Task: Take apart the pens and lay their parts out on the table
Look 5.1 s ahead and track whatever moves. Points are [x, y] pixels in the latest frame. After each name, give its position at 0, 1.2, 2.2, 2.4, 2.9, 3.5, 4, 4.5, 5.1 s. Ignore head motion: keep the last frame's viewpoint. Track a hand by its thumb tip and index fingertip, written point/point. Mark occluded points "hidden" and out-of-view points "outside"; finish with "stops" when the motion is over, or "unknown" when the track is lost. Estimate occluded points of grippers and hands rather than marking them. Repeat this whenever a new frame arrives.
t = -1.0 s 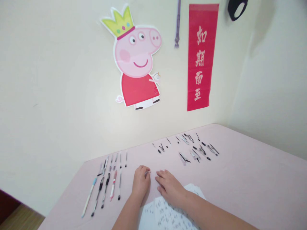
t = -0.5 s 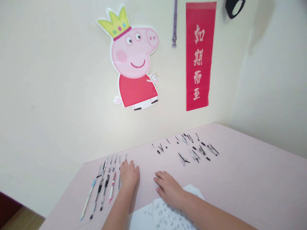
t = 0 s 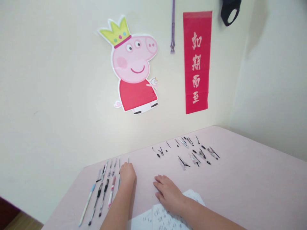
clear pen barrel: [129, 162] [145, 186] [144, 189] [144, 189] [143, 189] [144, 177] [144, 177] [147, 178] [147, 177]
black pen end plug: hidden [133, 193] [131, 198] [131, 199] [131, 198] [141, 181] hidden hidden [157, 181]
clear pen cap: [129, 159] [156, 180] [156, 182] [156, 181] [159, 180] hidden hidden hidden hidden
left hand: [129, 168]/[130, 169] [154, 184]/[157, 182] [155, 184]/[158, 185] [154, 185]/[157, 182] [150, 184]/[152, 185] [149, 176]/[148, 174] [140, 173]/[139, 173] [147, 176]/[148, 174] [147, 176]/[147, 177]
right hand: [158, 194]/[152, 184] [158, 179]/[155, 180] [159, 183]/[153, 183] [159, 180]/[154, 180] [163, 182]/[159, 179] [157, 185]/[155, 181] [157, 182]/[157, 188] [158, 180]/[158, 186] [158, 182]/[158, 185]

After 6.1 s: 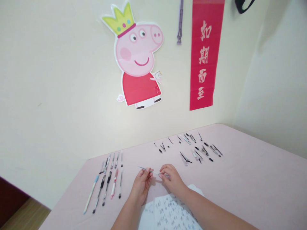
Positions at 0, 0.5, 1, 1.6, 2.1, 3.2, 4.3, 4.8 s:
clear pen barrel: [150, 171] [150, 171] [149, 171] [149, 170] [151, 171] [150, 170] [135, 168] [128, 170]
left hand: [150, 169]/[149, 171] [150, 170]/[149, 170] [149, 170]/[149, 170] [149, 170]/[149, 170] [149, 170]/[149, 170] [148, 169]/[148, 169] [135, 167]/[136, 166] [131, 169]/[131, 168]
right hand: [160, 174]/[160, 178] [161, 173]/[161, 179] [161, 172]/[161, 177] [161, 174]/[160, 174] [162, 174]/[161, 175] [164, 178]/[162, 178] [166, 175]/[163, 175] [168, 173]/[165, 174]

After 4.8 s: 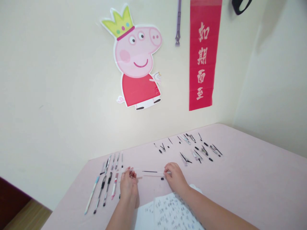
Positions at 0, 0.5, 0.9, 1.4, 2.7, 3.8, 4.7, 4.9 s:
clear pen barrel: [129, 170] [159, 175] [154, 172] [156, 173] [152, 171] [170, 157] [170, 155] hidden
black ink refill: [151, 172] [156, 170] [156, 172] [160, 171] [154, 172] [171, 157] stops
left hand: [131, 170]/[131, 168] [156, 175]/[156, 175] [154, 172]/[154, 173] [151, 170]/[151, 180] [149, 170]/[150, 169] stops
right hand: [168, 174]/[165, 174] [170, 169]/[168, 168] [161, 174]/[159, 174] [165, 175]/[161, 172] [157, 184]/[150, 175] [175, 165]/[169, 157] [173, 166]/[170, 155] [173, 166]/[168, 156]

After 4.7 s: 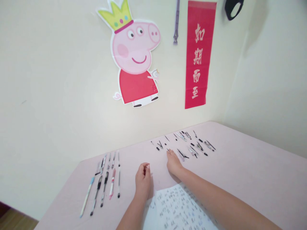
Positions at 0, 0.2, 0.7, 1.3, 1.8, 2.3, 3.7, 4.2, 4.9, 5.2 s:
clear pen barrel: [119, 182] [119, 182] [119, 182] [119, 182] hidden hidden [145, 178] [144, 180] stops
black pen end plug: [118, 195] [118, 195] [118, 195] [118, 195] hidden hidden hidden [132, 189] [132, 190] [135, 187]
clear pen cap: [119, 171] [119, 171] [119, 171] [119, 171] hidden hidden [155, 170] [156, 172] [155, 171] [159, 167]
left hand: [149, 166]/[149, 166] [149, 166]/[149, 166] [149, 166]/[150, 166] [151, 169]/[152, 168] [129, 171]/[130, 170] [120, 175]/[122, 173] [153, 173]/[155, 173] [153, 173]/[155, 175] [153, 174]/[154, 172] [150, 173]/[151, 172]
right hand: [171, 162]/[168, 152] [172, 162]/[167, 153] [166, 162]/[161, 157] [156, 179]/[151, 179] [158, 180]/[151, 180] [159, 180]/[152, 180] [157, 168]/[157, 174] [158, 171]/[155, 172] [159, 169]/[157, 170] [160, 167]/[159, 167]

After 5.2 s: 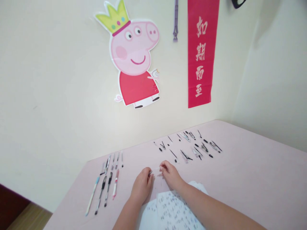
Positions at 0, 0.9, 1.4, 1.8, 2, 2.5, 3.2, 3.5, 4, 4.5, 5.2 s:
clear pen barrel: [144, 181] [143, 172] [147, 169] stops
black pen end plug: [136, 189] [148, 181] [158, 170] [159, 168] [159, 168] [159, 168] [159, 169] stops
left hand: [151, 175]/[152, 174] [142, 165]/[144, 167] [140, 167]/[142, 166] [145, 168]/[144, 165] [145, 168]/[145, 166] stops
right hand: [161, 169]/[160, 169] [161, 175]/[157, 174] [160, 167]/[159, 175] [160, 166]/[161, 175] [160, 166]/[161, 174] [160, 167]/[162, 173] [159, 168]/[162, 174] [159, 170]/[160, 172] [159, 170]/[160, 173] stops

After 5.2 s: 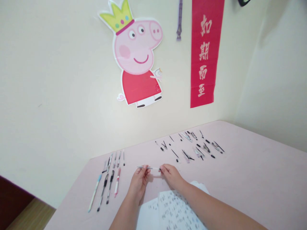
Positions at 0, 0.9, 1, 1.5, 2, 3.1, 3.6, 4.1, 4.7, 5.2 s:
clear pen barrel: [149, 168] [149, 168] [149, 168] [149, 168] [148, 167] [148, 168] [147, 169] [136, 167] [128, 168] [150, 170]
black pen end plug: [160, 169] [160, 170] [160, 169] [160, 169] [160, 168] [159, 179] stops
black ink refill: hidden hidden hidden hidden hidden hidden hidden [148, 169] [151, 165] [155, 171]
left hand: [146, 167]/[147, 166] [146, 167]/[146, 166] [146, 167]/[146, 166] [146, 167]/[146, 166] [144, 167]/[145, 166] [145, 166]/[145, 166] [146, 165]/[145, 166] [135, 166]/[136, 165] [131, 167]/[130, 166] [150, 167]/[151, 170]
right hand: [160, 168]/[160, 174] [161, 169]/[161, 175] [161, 170]/[161, 173] [161, 168]/[161, 174] [162, 171]/[161, 171] [160, 172]/[160, 173] [160, 172]/[159, 175] [161, 171]/[161, 174] [165, 166]/[166, 171] [164, 168]/[164, 171]

